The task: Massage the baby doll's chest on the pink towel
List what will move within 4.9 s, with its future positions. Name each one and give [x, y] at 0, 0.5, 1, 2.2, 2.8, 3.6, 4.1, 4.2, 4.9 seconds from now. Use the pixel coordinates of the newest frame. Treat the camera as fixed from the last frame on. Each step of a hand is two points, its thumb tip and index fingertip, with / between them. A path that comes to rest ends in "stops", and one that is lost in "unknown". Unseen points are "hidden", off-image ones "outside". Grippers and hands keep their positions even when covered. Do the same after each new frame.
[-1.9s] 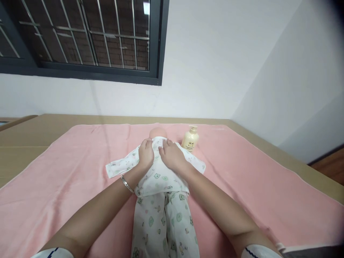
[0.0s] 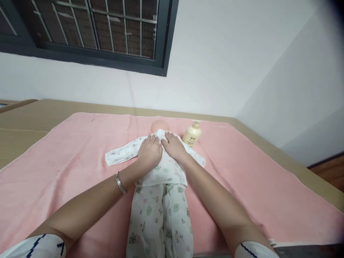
left hand: [159, 143]/[158, 137] [155, 139]/[156, 135] [158, 144]/[159, 137] [155, 139]/[155, 139] [158, 142]/[157, 139] [155, 139]/[154, 139] [157, 141]/[159, 139] [155, 138]/[157, 137] [153, 139]/[153, 141]
right hand: [163, 139]/[163, 135] [161, 141]/[159, 138] [163, 140]/[162, 135] [160, 144]/[160, 140] [162, 139]/[163, 136] [162, 143]/[161, 143] [162, 143]/[161, 139] [161, 145]/[159, 142] [159, 148]/[157, 141]

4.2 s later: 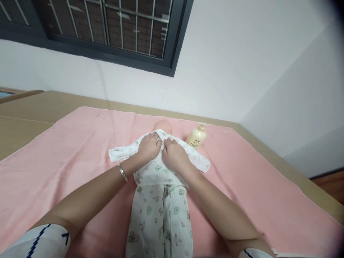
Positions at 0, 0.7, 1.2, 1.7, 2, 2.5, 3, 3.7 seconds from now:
left hand: [160, 138]/[161, 137] [157, 138]/[157, 140] [161, 144]/[159, 142] [162, 145]/[163, 138] [158, 139]/[161, 134] [157, 138]/[160, 135] [157, 139]/[159, 135] [194, 122]/[196, 125]
right hand: [165, 145]/[163, 142] [163, 149]/[161, 141] [169, 139]/[166, 137] [166, 143]/[162, 134] [161, 146]/[160, 137] [165, 140]/[163, 131] [164, 140]/[162, 131] [208, 129]/[202, 117]

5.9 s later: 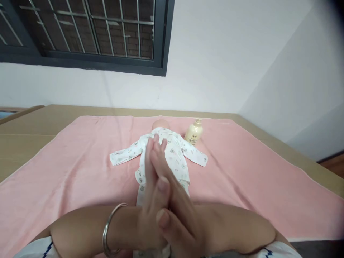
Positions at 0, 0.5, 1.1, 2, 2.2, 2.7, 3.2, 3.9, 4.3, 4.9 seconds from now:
right hand: [157, 212]/[170, 150] [172, 182]/[177, 137] [159, 154]/[151, 138] [162, 140]/[165, 134] [159, 144]/[156, 137] [163, 143]/[162, 140] [163, 143]/[162, 139] [164, 140]/[162, 138] [162, 143]/[160, 139] [162, 144]/[161, 137]

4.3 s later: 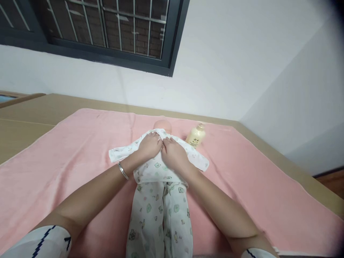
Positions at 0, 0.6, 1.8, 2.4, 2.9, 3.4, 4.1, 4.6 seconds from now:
right hand: [164, 144]/[162, 140] [163, 145]/[163, 138] [167, 139]/[165, 136] [166, 141]/[164, 137] [165, 140]/[164, 133] [162, 145]/[164, 137] [164, 143]/[163, 140] [166, 141]/[168, 144]

